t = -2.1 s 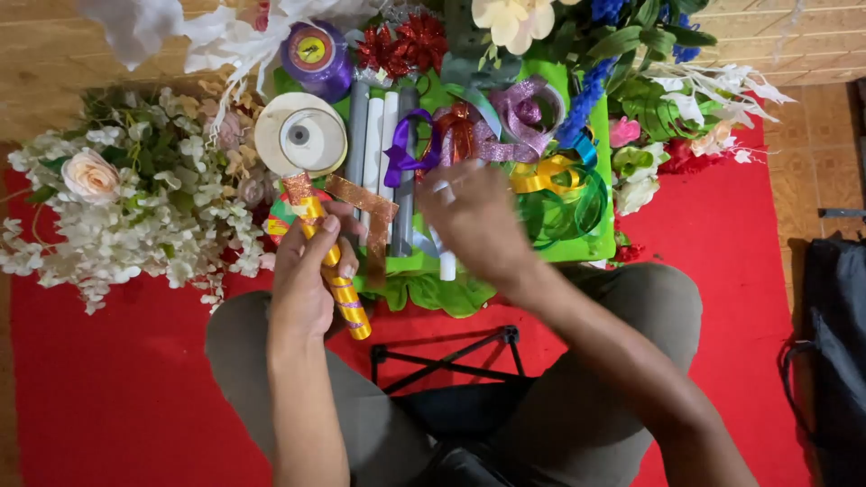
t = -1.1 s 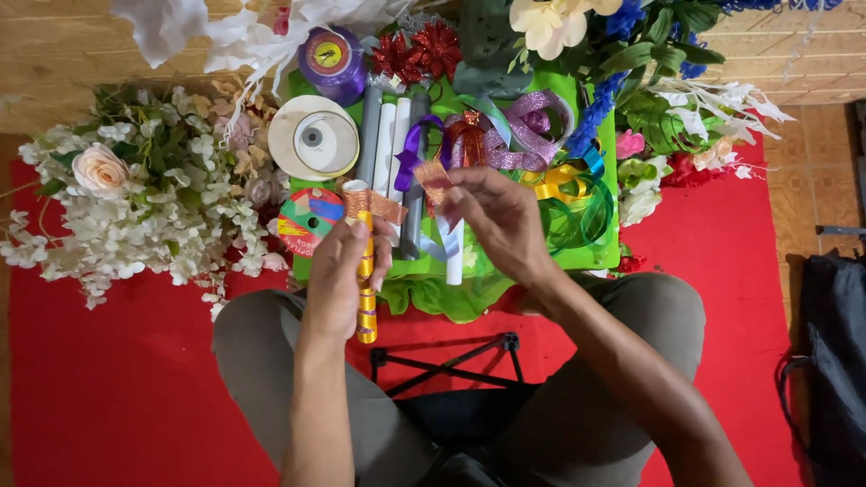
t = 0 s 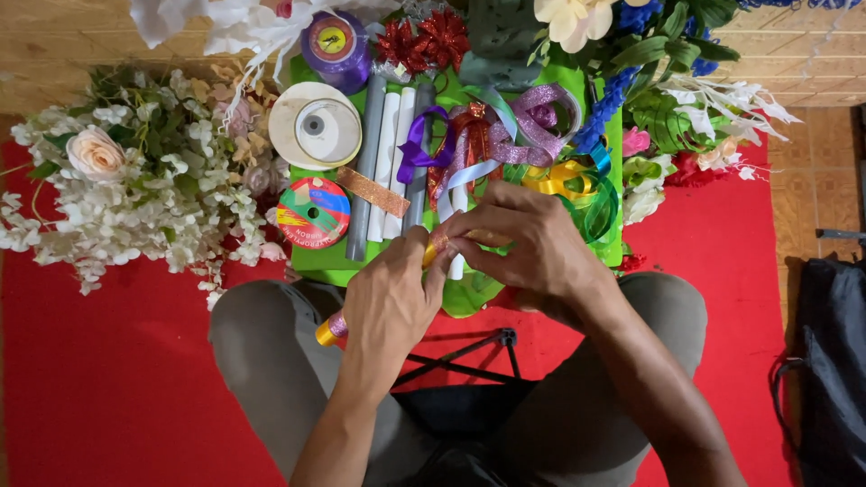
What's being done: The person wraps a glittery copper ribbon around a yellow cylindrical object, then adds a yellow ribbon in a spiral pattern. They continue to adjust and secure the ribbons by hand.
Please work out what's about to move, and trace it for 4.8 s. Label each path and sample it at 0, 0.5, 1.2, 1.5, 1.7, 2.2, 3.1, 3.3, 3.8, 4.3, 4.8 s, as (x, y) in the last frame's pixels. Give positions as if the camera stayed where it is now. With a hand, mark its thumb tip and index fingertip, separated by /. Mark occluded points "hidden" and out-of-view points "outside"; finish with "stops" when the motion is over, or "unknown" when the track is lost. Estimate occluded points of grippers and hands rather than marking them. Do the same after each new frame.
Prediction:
yellow ribbon-wrapped tube: (392, 283) (397, 278) (416, 254) (416, 254) (416, 260) (423, 281) (417, 267) (419, 269) (425, 274) stops
glittery copper ribbon piece: (476, 235) (487, 232) (489, 220) (477, 208) (485, 197) (498, 183) (475, 208) (467, 216) (451, 217) stops
left hand: (449, 252)/(426, 251) (458, 252)/(428, 250) (448, 238)/(439, 249) (442, 239)/(436, 253) (449, 244)/(439, 255) (440, 227)/(455, 264) (415, 231)/(426, 223) (425, 234)/(433, 224) (433, 242)/(445, 230) (432, 240)/(448, 230) (435, 234)/(445, 243)
right hand: (451, 239)/(441, 233) (456, 245)/(449, 211) (510, 222)/(505, 152) (499, 202)/(476, 168) (511, 190)/(490, 169) (497, 205)/(489, 173) (494, 211)/(489, 209) (481, 218)/(478, 218) (461, 225)/(464, 223) (456, 230)/(463, 226) (452, 231)/(462, 228)

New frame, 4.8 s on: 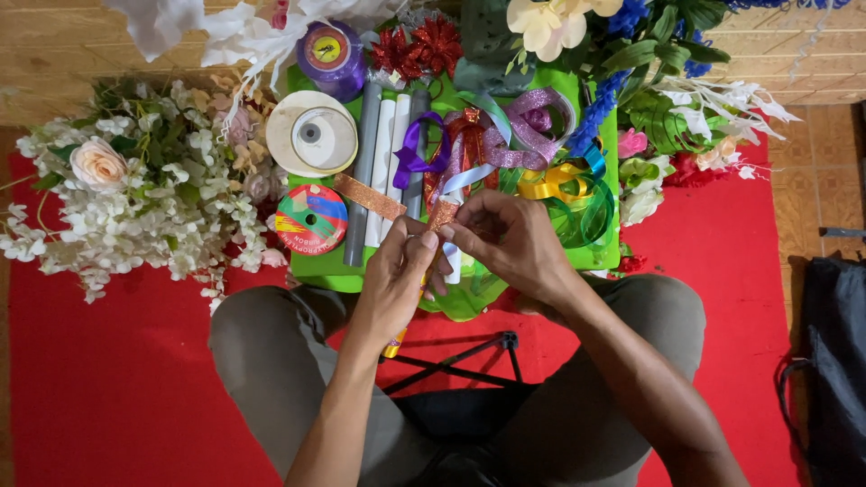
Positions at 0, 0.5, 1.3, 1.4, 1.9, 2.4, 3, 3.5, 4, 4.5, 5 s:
glittery copper ribbon piece: (441, 221) (445, 241) (462, 257) (453, 244) (449, 230) (453, 254) (443, 240) (437, 220) (440, 222) (442, 221) (446, 228)
left hand: (428, 238)/(439, 247) (422, 242)/(429, 257) (454, 287)/(450, 291) (457, 283)/(447, 287) (469, 281)/(447, 280) (447, 265)/(436, 268) (430, 247)/(425, 258) (426, 235)/(426, 253) (423, 232)/(431, 250) (426, 227)/(433, 246) (425, 231)/(440, 256)
right hand: (446, 235)/(455, 232) (455, 249)/(455, 245) (470, 231)/(453, 243) (465, 239)/(456, 243) (467, 246)/(446, 209) (467, 244)/(448, 244) (464, 238)/(439, 238) (445, 243)/(449, 215) (446, 243)/(454, 214) (452, 240)/(454, 207) (454, 246)/(446, 212)

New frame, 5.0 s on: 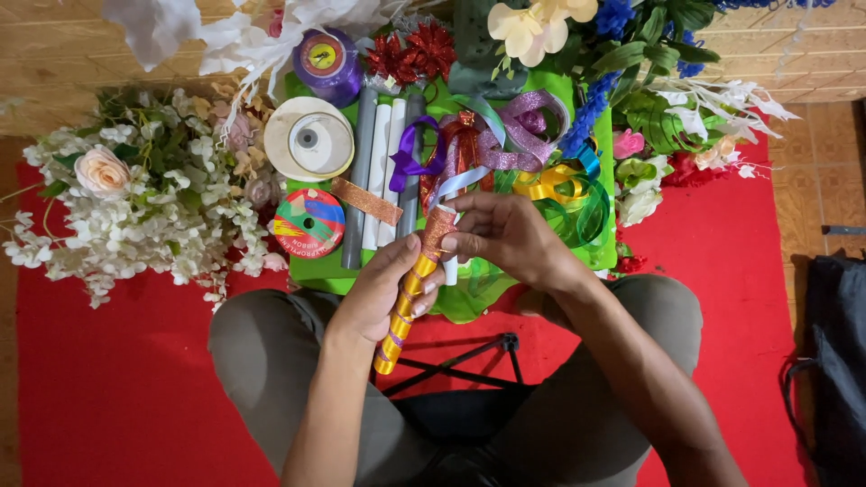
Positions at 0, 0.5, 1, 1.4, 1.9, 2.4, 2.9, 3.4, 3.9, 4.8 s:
yellow ribbon-wrapped tube: (413, 288) (418, 285) (418, 280) (417, 280) (427, 255) (421, 240) stops
glittery copper ribbon piece: (438, 229) (442, 227) (444, 222) (443, 218) (459, 189) (451, 177) (453, 178) (453, 177) (451, 182) (459, 189)
left hand: (418, 232)/(433, 257) (424, 238)/(439, 243) (432, 246)/(433, 235) (432, 241)/(434, 233) (447, 215)/(449, 212) (442, 190)/(443, 190) (441, 190)/(447, 195) (447, 192)/(443, 192) (444, 201)/(444, 198) (451, 203)/(450, 200)
right hand: (446, 247)/(439, 213) (444, 246)/(442, 215) (449, 235)/(450, 208) (443, 235)/(447, 197) (458, 205)/(464, 176) (450, 193)/(458, 165) (452, 193)/(458, 167) (448, 194)/(459, 171) (467, 176)/(463, 172) (473, 199)/(448, 166)

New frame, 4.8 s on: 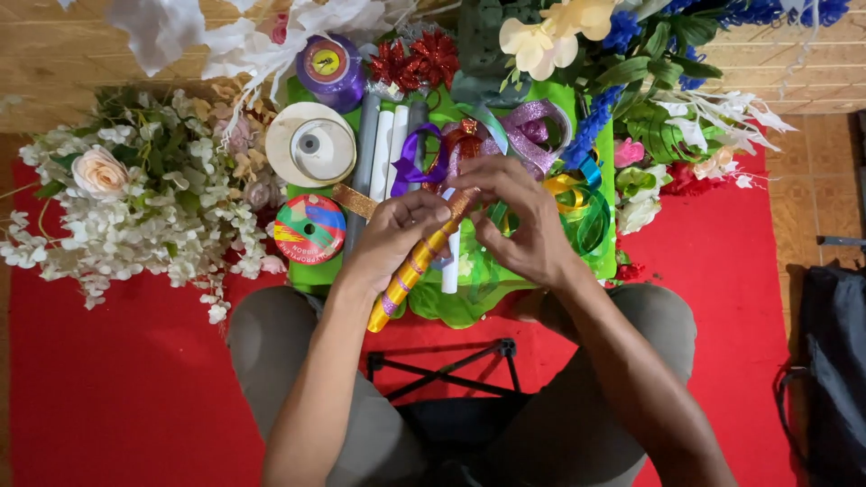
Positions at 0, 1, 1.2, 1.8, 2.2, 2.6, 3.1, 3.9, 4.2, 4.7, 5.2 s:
yellow ribbon-wrapped tube: (421, 258) (420, 260) (412, 258) (413, 242) (410, 244) (407, 242) (400, 248) (412, 241) stops
glittery copper ribbon piece: (461, 202) (459, 209) (456, 202) (495, 189) (474, 198) (459, 201) (453, 210) (438, 202) (439, 199) (465, 191) (467, 189)
left hand: (452, 215)/(452, 211) (447, 224)/(433, 211) (444, 222)/(427, 206) (456, 239)/(439, 208) (460, 229)/(439, 206) (460, 226)/(442, 208) (456, 237)/(437, 216) (455, 228)/(430, 210) (455, 230)/(432, 210) (440, 230)/(433, 210) (439, 235)/(433, 213)
right hand: (475, 212)/(451, 179) (468, 225)/(451, 180) (474, 226)/(479, 221) (513, 175)/(508, 199) (493, 195)/(493, 207) (485, 206)/(482, 204) (486, 207)/(480, 205) (454, 210)/(461, 201) (455, 208)/(463, 203) (476, 189)/(489, 169) (477, 192)/(474, 165)

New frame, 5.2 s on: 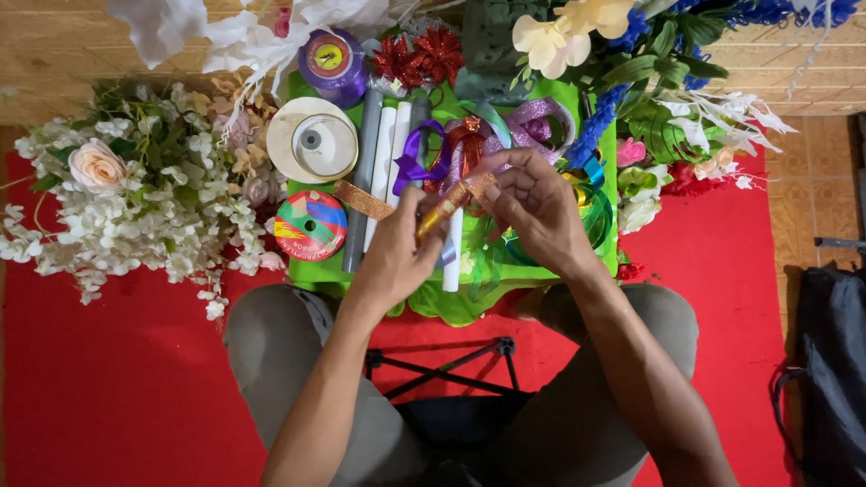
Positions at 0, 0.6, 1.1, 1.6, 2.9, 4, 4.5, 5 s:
yellow ribbon-wrapped tube: (413, 241) (373, 231) (373, 234) (374, 235) (376, 237) (387, 238) (388, 240) (406, 251)
glittery copper ribbon piece: (482, 188) (470, 154) (472, 167) stops
glittery pink ribbon: (529, 133) (529, 133) (530, 131) (530, 130) (505, 139) (471, 145) stops
shiny teal ribbon: (591, 170) (591, 170) (591, 170) hidden hidden (585, 163) (593, 138) (541, 157)
left hand: (444, 233)/(438, 211) (391, 196)/(383, 183) (391, 197)/(384, 186) (392, 198)/(386, 186) (390, 197)/(387, 190) (404, 189)/(394, 175) (408, 195)/(401, 180) (419, 208)/(421, 199)
right hand: (484, 191)/(481, 163) (480, 174)/(479, 151) (521, 153)/(500, 135) (539, 155)/(541, 135) (577, 106)/(578, 104) (581, 190)/(601, 176) (603, 169)/(601, 169) (560, 209)/(549, 196)

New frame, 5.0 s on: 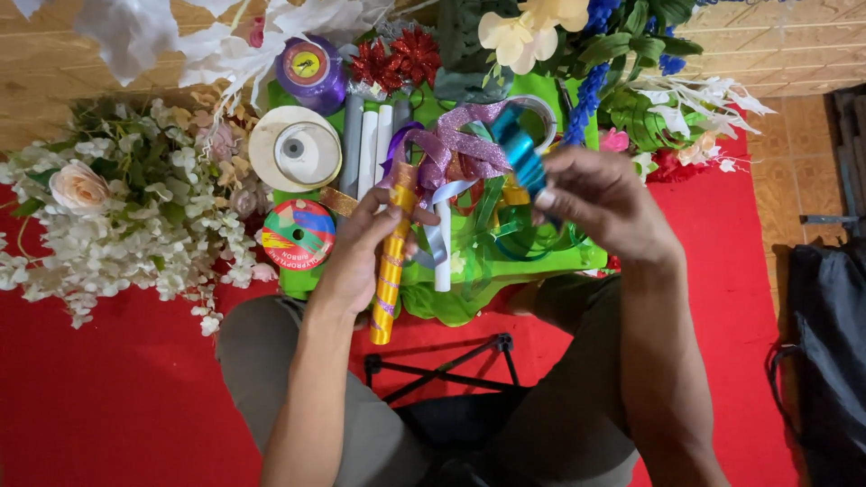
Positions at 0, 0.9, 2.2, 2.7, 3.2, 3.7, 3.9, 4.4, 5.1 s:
yellow ribbon-wrapped tube: (392, 253) (394, 254) (355, 239) (355, 239) (385, 244) (394, 244) (395, 244) (410, 254) (411, 255)
shiny teal ribbon: (520, 152) (431, 221) (404, 204) (456, 210) (522, 183) (521, 205) (505, 201) (452, 209) (450, 214)
left hand: (402, 209)/(404, 200) (401, 199)/(423, 192) (373, 199)/(360, 189) (383, 214)/(372, 214) (382, 215)/(399, 187) (388, 198)/(412, 191) (390, 198)/(413, 195) (412, 210)/(435, 203) (411, 215)/(436, 205)
right hand: (541, 202)/(529, 190) (479, 245)/(466, 239) (488, 223)/(478, 212) (510, 171)/(506, 176) (534, 183)/(545, 179) (540, 177)/(534, 177) (512, 188)/(501, 182) (459, 211)/(459, 197) (455, 209)/(454, 197)

